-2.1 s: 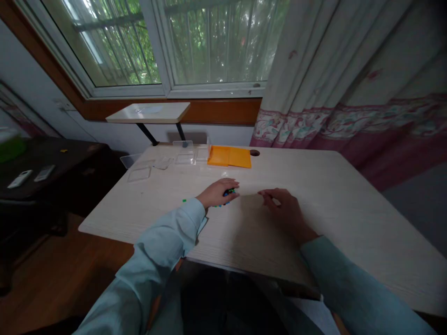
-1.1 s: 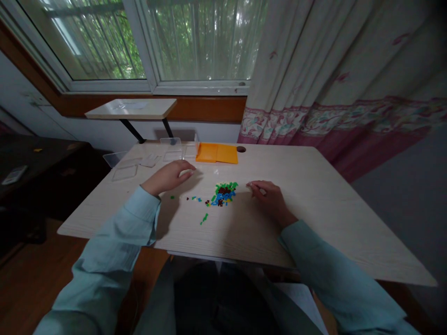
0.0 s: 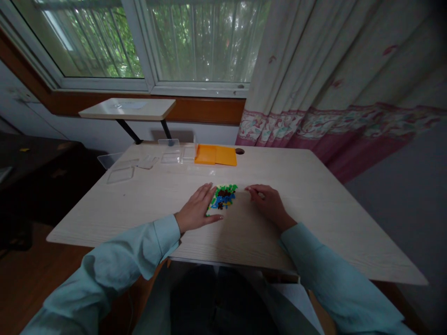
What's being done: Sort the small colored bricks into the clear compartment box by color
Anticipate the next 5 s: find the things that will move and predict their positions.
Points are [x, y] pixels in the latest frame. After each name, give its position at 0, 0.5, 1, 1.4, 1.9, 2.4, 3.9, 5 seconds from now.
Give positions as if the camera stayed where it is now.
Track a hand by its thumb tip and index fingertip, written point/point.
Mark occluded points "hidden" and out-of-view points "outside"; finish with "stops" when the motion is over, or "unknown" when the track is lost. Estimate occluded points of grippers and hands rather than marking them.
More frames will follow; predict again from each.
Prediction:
left hand: [222, 220]/[219, 188] [233, 206]/[235, 186] [221, 187]/[224, 175] [219, 212]/[223, 181] [206, 206]/[209, 191] [207, 203]/[205, 202] [208, 207]/[219, 190] [214, 200]/[220, 195]
right hand: [250, 189]/[246, 192] [250, 189]/[246, 190] [239, 186]/[230, 183] [236, 191]/[226, 188] [236, 186]/[228, 181] [233, 190]/[224, 186] [228, 207]/[221, 191] [231, 204]/[225, 189]

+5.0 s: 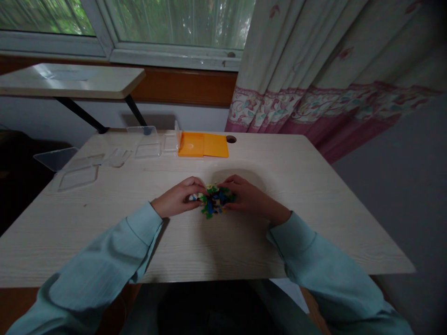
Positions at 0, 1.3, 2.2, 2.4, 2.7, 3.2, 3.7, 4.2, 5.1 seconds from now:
left hand: [204, 203]/[211, 197] [204, 206]/[211, 193] [206, 206]/[211, 188] [207, 212]/[211, 189] [207, 206]/[213, 193] [207, 201]/[212, 195] [207, 199]/[214, 183] [212, 206]/[218, 184] [201, 199]/[206, 183]
right hand: [224, 205]/[216, 188] [221, 209]/[213, 193] [226, 194]/[219, 191] [225, 197]/[218, 187] [221, 202]/[214, 191] [224, 197]/[216, 195] [227, 191]/[216, 187] [228, 188]/[216, 184] [231, 181]/[225, 179]

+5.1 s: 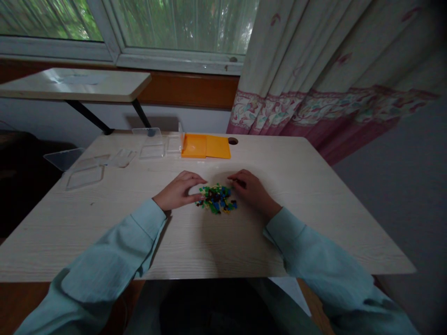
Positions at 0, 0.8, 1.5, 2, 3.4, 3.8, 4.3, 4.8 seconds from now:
orange hinged plastic box: [206, 147] [206, 145] [234, 158] [235, 161] [243, 156] [243, 157] stops
small clear hinged box: [175, 142] [175, 142] [175, 142] [175, 142] [194, 155] [200, 156] [215, 159] [219, 159]
left hand: [205, 198]/[209, 183] [209, 168]/[208, 159] [226, 175]/[234, 168] [177, 160]/[184, 157] [182, 162]/[189, 153] [189, 170]/[198, 165] [203, 176]/[214, 170] [201, 173]/[210, 167]
right hand: [233, 182]/[227, 180] [232, 176]/[227, 175] [231, 172]/[225, 163] [246, 168]/[244, 170] [253, 174]/[254, 173] [253, 174]/[254, 173] [251, 177]/[251, 178] [252, 175]/[254, 177]

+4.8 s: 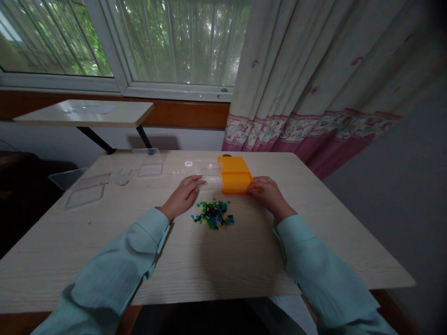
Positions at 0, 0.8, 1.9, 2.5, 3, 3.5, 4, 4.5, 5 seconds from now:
orange hinged plastic box: [235, 175] [235, 175] [241, 174] [251, 174] stops
medium clear hinged box: [149, 164] [172, 171] [194, 176] [205, 177] stops
large clear hinged box: [80, 189] [80, 189] [80, 189] [80, 189] [102, 183] [127, 176] [154, 169] [179, 178] [202, 180]
left hand: [198, 189]/[207, 183] [179, 185]/[181, 179] [203, 192]/[208, 186] [193, 179]/[198, 173] unknown
right hand: [247, 189]/[249, 191] [246, 188]/[246, 190] [250, 190]/[253, 190] [258, 179]/[262, 185] [257, 180]/[258, 186] stops

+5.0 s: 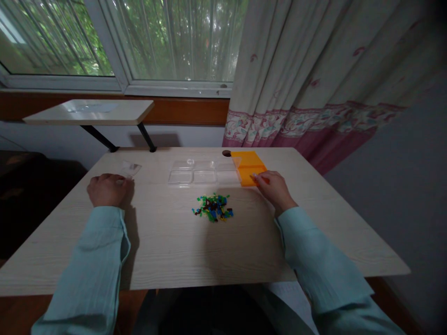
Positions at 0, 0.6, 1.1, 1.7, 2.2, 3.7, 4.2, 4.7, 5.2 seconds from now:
orange hinged plastic box: [249, 168] [253, 166] [261, 166] [272, 169] stops
tiny clear hinged box: [127, 171] [164, 169] [174, 169] [181, 170] [183, 168] stops
left hand: [132, 179]/[127, 179] [174, 181]/[174, 172] [186, 188]/[186, 181] [189, 188]/[189, 187] [190, 187]/[189, 187] [191, 187]/[191, 187] [189, 189]/[195, 186] [191, 190]/[196, 185] [192, 192]/[197, 188]
right hand: [255, 175]/[255, 181] [247, 180]/[244, 175] [252, 184]/[250, 184] [265, 187]/[262, 188] [260, 185]/[259, 186] [266, 188]/[258, 187] [267, 187]/[259, 183] [264, 189]/[258, 182] [243, 186]/[239, 185]

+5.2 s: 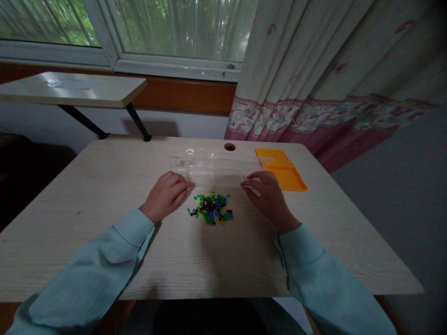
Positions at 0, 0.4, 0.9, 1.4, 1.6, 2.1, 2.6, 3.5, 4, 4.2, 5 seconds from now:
small green brick: hidden hidden hidden hidden hidden hidden [196, 195] [197, 180] stops
small green brick: hidden hidden hidden hidden hidden [227, 195] [226, 195] [208, 182] stops
left hand: [188, 190]/[194, 186] [191, 196]/[196, 193] [193, 199]/[198, 195] [196, 202]/[197, 199] [197, 202]/[196, 199] [196, 201]/[196, 198] [194, 196]/[194, 193] [193, 182]/[193, 179] [200, 199]/[200, 199] stops
right hand: [246, 186]/[241, 184] [235, 193]/[232, 192] [234, 196]/[231, 195] [233, 197]/[231, 197] [233, 197]/[231, 196] [232, 196]/[231, 196] [232, 196]/[230, 197] [219, 181]/[218, 182] [217, 198]/[217, 198] stops

